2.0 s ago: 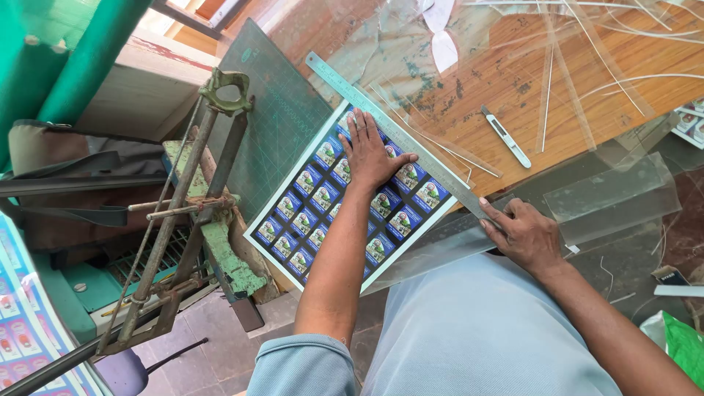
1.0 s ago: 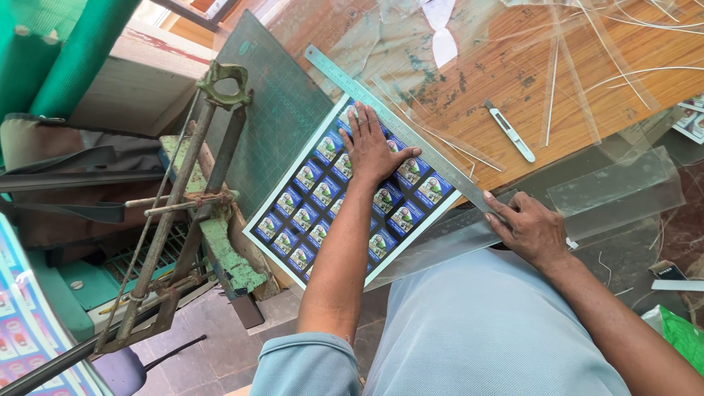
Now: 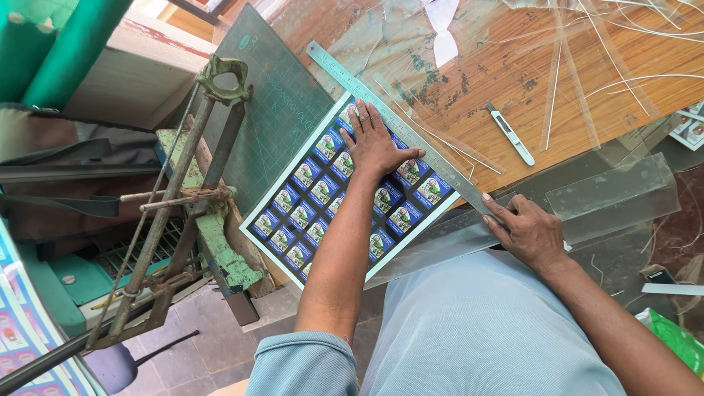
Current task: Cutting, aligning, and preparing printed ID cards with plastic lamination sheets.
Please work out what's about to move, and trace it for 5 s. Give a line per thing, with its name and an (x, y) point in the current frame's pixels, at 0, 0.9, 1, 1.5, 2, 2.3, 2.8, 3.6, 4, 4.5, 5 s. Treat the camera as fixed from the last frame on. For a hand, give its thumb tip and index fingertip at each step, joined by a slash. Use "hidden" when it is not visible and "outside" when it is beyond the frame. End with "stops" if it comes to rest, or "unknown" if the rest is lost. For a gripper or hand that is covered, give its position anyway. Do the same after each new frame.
laminated sheet of blue ID cards: (345, 205) (338, 195) (335, 193) (329, 197) (323, 197) (322, 194) (319, 195) (329, 204) (332, 206) (332, 206) (316, 196)
long steel ruler: (411, 139) (413, 144) (410, 144) (394, 135) (392, 135) (391, 132) (397, 141) (406, 149) (401, 144) (406, 145) (399, 138)
white utility knife: (512, 135) (496, 134) (499, 135) hidden hidden hidden hidden (498, 217) (541, 176) stops
clear laminate offcut strip: hidden hidden hidden hidden hidden hidden (427, 120) (427, 120) (428, 117) (517, 53) hidden
right hand: (487, 222)/(483, 198) (497, 142)/(508, 136) (495, 138)/(509, 130) (375, 101)/(357, 79) (364, 101)/(352, 79) (363, 104)/(358, 83) (434, 180)/(417, 154) (489, 225)/(475, 201) (429, 183)/(449, 154) (515, 67)/(517, 76) outside

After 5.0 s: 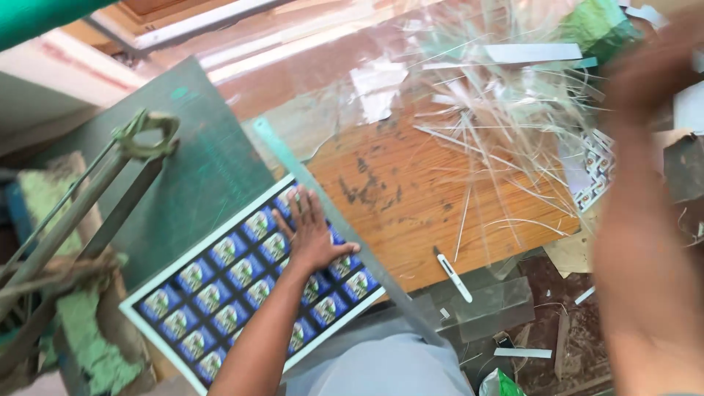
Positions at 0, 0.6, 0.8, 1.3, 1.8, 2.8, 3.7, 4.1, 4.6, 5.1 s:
laminated sheet of blue ID cards: (253, 286) (272, 292) (276, 299) (293, 314) (264, 245) (303, 272) (303, 264) stops
long steel ruler: (347, 231) (356, 239) (354, 245) (359, 241) (475, 229) (356, 237) (349, 208) stops
left hand: (360, 251)/(308, 193) (366, 254)/(314, 197) (366, 257)/(313, 202) (261, 259)/(235, 244) (165, 242)/(159, 246) (340, 217)/(310, 177) (351, 216)/(308, 147) stops
right hand: (555, 101)/(552, 98) (511, 158)/(516, 160) (410, 295)/(423, 278) (424, 326)/(431, 319) (471, 337)/(493, 310) (398, 326)/(404, 301) (403, 315)/(403, 291) stops

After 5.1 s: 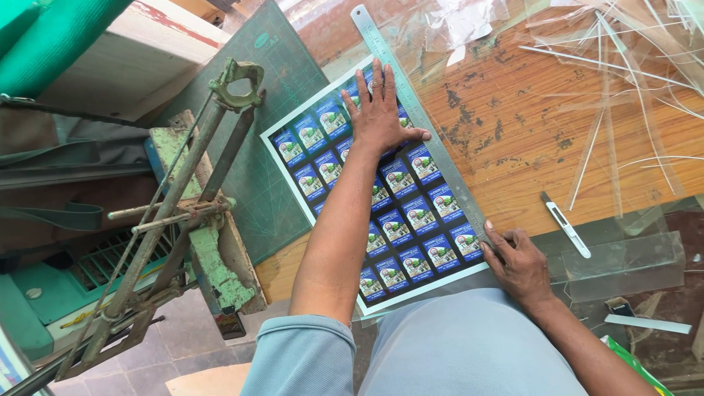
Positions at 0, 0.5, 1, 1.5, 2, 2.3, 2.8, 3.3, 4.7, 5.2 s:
laminated sheet of blue ID cards: (378, 189) (373, 186) (371, 189) (366, 192) (365, 187) (364, 188) (377, 200) (383, 213) (353, 229) (364, 223)
long steel ruler: (427, 132) (428, 138) (429, 147) (423, 146) (421, 139) (428, 146) (432, 144) (480, 148) (427, 154) (437, 152)
white utility knife: (567, 227) (558, 222) (493, 148) hidden hidden hidden (482, 177) (512, 197) (482, 225) (509, 257)
left hand: (430, 143)/(386, 66) (428, 142)/(383, 67) (424, 140)/(383, 68) (419, 142)/(378, 68) (419, 144)/(380, 68) (420, 140)/(382, 65) (392, 114)/(344, 68) (325, 124)/(304, 118) (364, 211)/(341, 190) (447, 168)/(399, 100)
right hand: (482, 249)/(485, 223) (540, 230)/(563, 214) (484, 151)/(494, 128) (391, 68)/(385, 50) (396, 72)/(391, 60) (427, 120)/(418, 101) (471, 185)/(475, 156) (493, 210)/(509, 205) (483, 231)/(479, 206) (500, 259)/(504, 231)

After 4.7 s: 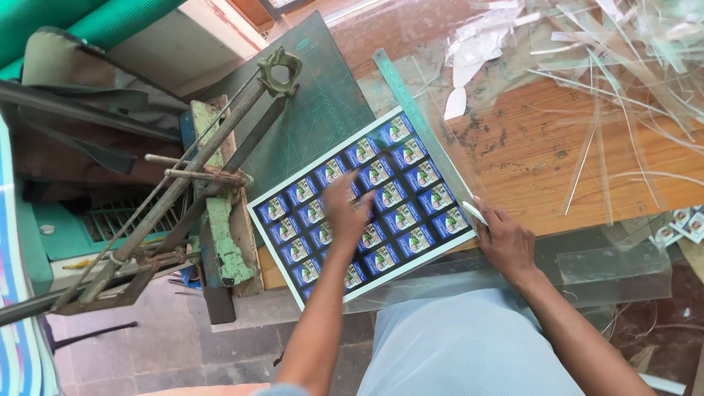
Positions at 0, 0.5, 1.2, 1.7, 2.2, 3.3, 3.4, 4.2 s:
white utility knife: (477, 215) (499, 248) (499, 252) (498, 253) (500, 251) (499, 249) (498, 247) (458, 137)
left hand: (373, 194)/(355, 172) (449, 167)/(413, 106) (448, 170)/(415, 107) (448, 171)/(409, 108) stops
right hand: (478, 221)/(475, 197) (492, 251)/(497, 224) (498, 255)/(495, 225) (494, 255)/(493, 227) (496, 254)/(495, 225) (496, 255)/(493, 224) (497, 253)/(492, 223) (458, 140)/(462, 141)

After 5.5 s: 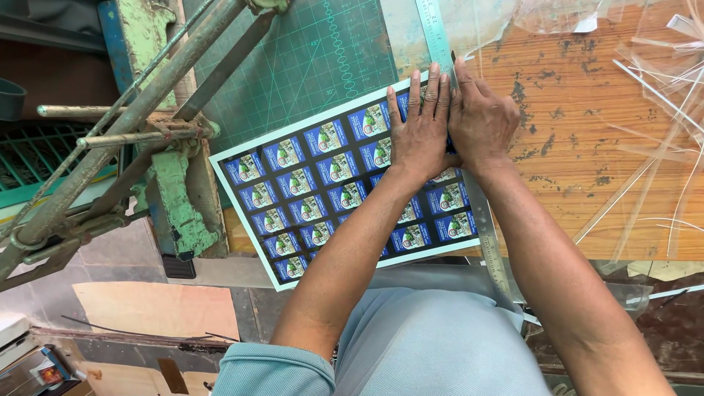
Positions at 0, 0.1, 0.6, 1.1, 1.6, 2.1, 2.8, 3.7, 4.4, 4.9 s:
laminated sheet of blue ID cards: (354, 185) (354, 183) (351, 181) (349, 179) (348, 180) (346, 186) (364, 209) (375, 163) (391, 190) (394, 182)
long steel ruler: (466, 154) (465, 152) (463, 156) (463, 156) (459, 156) (459, 147) (474, 150) (535, 182) (458, 165) (463, 151)
white utility knife: (456, 68) (457, 67) hidden hidden hidden hidden (526, 261) (562, 288) (499, 260) (522, 285)
left hand: (468, 168)/(443, 77) (468, 167)/(444, 77) (466, 173)/(442, 75) (461, 166)/(441, 74) (462, 165)/(434, 69) (459, 164)/(434, 66) (393, 119)/(372, 96) (267, 114)/(265, 112) (438, 137)/(416, 70) (458, 143)/(421, 56)
right hand: (456, 88)/(462, 61) (456, 88)/(463, 60) (455, 86)/(456, 60) (464, 155)/(470, 126) (493, 245)/(491, 217) (503, 284)/(504, 259) (503, 270)/(519, 262) (549, 287)/(555, 278) (491, 265)/(496, 244) (507, 287)/(519, 264)

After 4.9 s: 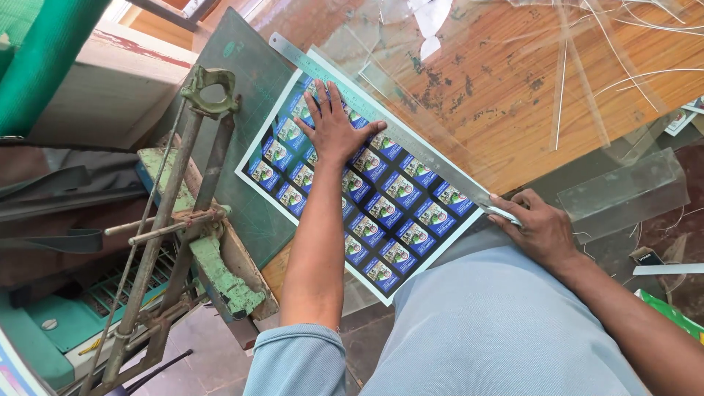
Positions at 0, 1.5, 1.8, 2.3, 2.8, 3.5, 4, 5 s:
laminated sheet of blue ID cards: (357, 181) (356, 186) (354, 187) (351, 189) (342, 185) (331, 182) (335, 186) (334, 179)
long steel ruler: (391, 130) (391, 126) (390, 127) (381, 124) (382, 127) (364, 119) (374, 123) (397, 138)
white utility knife: (504, 215) (504, 220) (504, 217) (500, 213) (379, 98) hidden hidden hidden
left hand: (387, 127)/(328, 83) (390, 127)/(327, 77) (388, 127)/(325, 78) (382, 127)/(317, 78) stops
right hand: (492, 222)/(491, 197) (492, 225)/(489, 201) (491, 223)/(487, 199) (487, 219)/(483, 195) (382, 106)/(370, 81) (327, 76)/(311, 51) (346, 90)/(333, 72) (487, 217)/(465, 191)

